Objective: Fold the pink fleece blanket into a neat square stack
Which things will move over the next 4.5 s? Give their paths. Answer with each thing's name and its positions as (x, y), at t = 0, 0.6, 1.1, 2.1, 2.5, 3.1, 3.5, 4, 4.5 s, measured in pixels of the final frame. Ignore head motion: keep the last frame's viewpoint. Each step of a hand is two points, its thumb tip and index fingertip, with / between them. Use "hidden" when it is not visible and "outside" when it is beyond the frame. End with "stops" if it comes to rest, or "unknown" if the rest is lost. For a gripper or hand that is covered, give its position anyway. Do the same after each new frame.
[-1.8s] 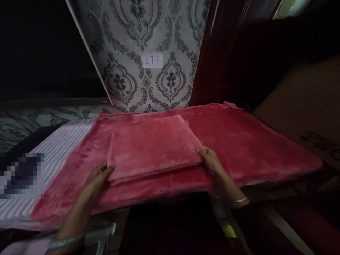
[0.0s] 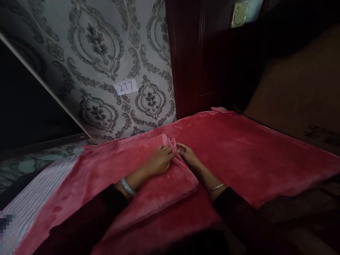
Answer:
folded pink fleece blanket: (138, 177) (136, 178) (135, 179) (133, 178) stops
left hand: (170, 160)/(176, 160) (166, 164)/(177, 152) (164, 162)/(169, 157) (160, 159)/(163, 154) (162, 160)/(166, 154) (162, 161)/(167, 155) (164, 161)/(169, 156) (163, 160)/(168, 154) (169, 158)/(168, 147)
right hand: (176, 152)/(174, 145) (175, 151)/(174, 143) (177, 150)/(175, 143) (162, 157)/(158, 150) (164, 158)/(161, 157) (174, 172)/(172, 165) (180, 168)/(175, 168) (172, 175)/(180, 177) (184, 171)/(175, 149)

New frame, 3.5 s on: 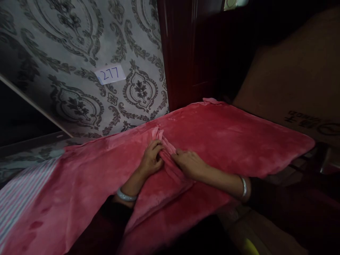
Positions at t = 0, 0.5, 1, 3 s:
folded pink fleece blanket: (127, 178) (126, 179) (127, 179) (135, 179)
left hand: (161, 156)/(166, 150) (160, 155)/(166, 148) (165, 152)/(163, 140) (88, 218)/(95, 207)
right hand: (178, 161)/(173, 161) (171, 169)/(179, 169) (182, 163)/(172, 142) (158, 153)/(157, 142)

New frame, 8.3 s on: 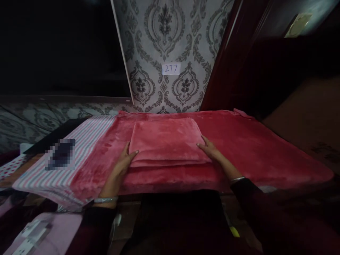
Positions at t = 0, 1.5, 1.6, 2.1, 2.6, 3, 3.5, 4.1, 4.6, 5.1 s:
folded pink fleece blanket: (167, 140) (169, 149) (169, 149) (168, 149) (169, 147) (168, 150) (168, 146) stops
left hand: (138, 149)/(132, 140) (127, 165)/(127, 176) (126, 167)/(126, 177) (122, 161)/(123, 159) (151, 162)/(143, 148) (149, 166)/(143, 154) (149, 163)/(143, 152) (148, 156)/(145, 146) (156, 162)/(153, 149) (135, 170)/(142, 156)
right hand: (196, 143)/(199, 134) (144, 133)/(143, 127) (144, 134)/(144, 128) (150, 132)/(149, 126) (139, 135)/(137, 128) (138, 139)/(135, 133) (152, 151)/(147, 142) (177, 154)/(173, 144) (184, 154)/(182, 144) (201, 170)/(196, 154)

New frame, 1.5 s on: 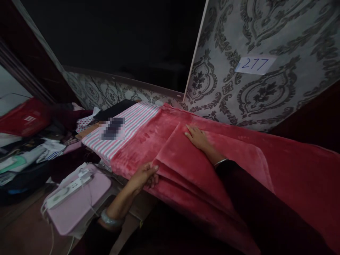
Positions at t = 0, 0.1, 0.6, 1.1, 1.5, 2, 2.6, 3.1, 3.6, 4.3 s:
folded pink fleece blanket: (211, 166) (211, 166) (211, 166) (211, 164) (208, 165) (212, 163) (213, 163) stops
left hand: (162, 166)/(157, 173) (160, 167)/(156, 174) (158, 160)/(159, 156) (184, 170)/(180, 151) (180, 173)/(178, 157) (182, 171)/(178, 155) (185, 165)/(184, 150) (190, 173)/(191, 157) (165, 169)/(176, 158) (173, 175)/(177, 160)
right hand: (184, 132)/(185, 125) (184, 133)/(185, 126) (192, 134)/(192, 127) (180, 134)/(179, 125) (176, 136)/(175, 128) (191, 161)/(187, 146) (222, 180)/(220, 163) (230, 182)/(230, 167) (250, 219)/(256, 197) (282, 221)/(272, 203)

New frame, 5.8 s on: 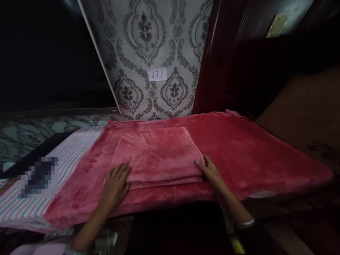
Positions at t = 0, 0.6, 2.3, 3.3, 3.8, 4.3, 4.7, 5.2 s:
folded pink fleece blanket: (155, 154) (155, 156) (162, 160) (161, 157) (158, 156) (155, 155) stops
left hand: (126, 179)/(132, 169) (109, 173)/(111, 166) (130, 134)/(127, 134) (129, 136)/(129, 135) (132, 135)/(126, 131) (171, 176)/(170, 170) (165, 168)/(166, 170) (179, 168)/(180, 168)
right hand: (195, 160)/(196, 155) (192, 159)/(196, 146) (146, 175)/(140, 162) (176, 156)/(174, 149) (195, 167)/(193, 156) (198, 167)/(200, 167) (198, 167)/(200, 166) (195, 162)/(194, 159)

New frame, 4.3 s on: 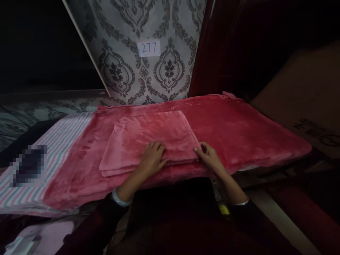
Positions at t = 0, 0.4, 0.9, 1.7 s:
left hand: (166, 158)/(166, 153) (160, 151)/(162, 153) (174, 150)/(175, 150) (172, 157)/(179, 152)
right hand: (193, 148)/(194, 148) (193, 147)/(194, 148) (189, 144)/(189, 141) (186, 143)/(186, 132)

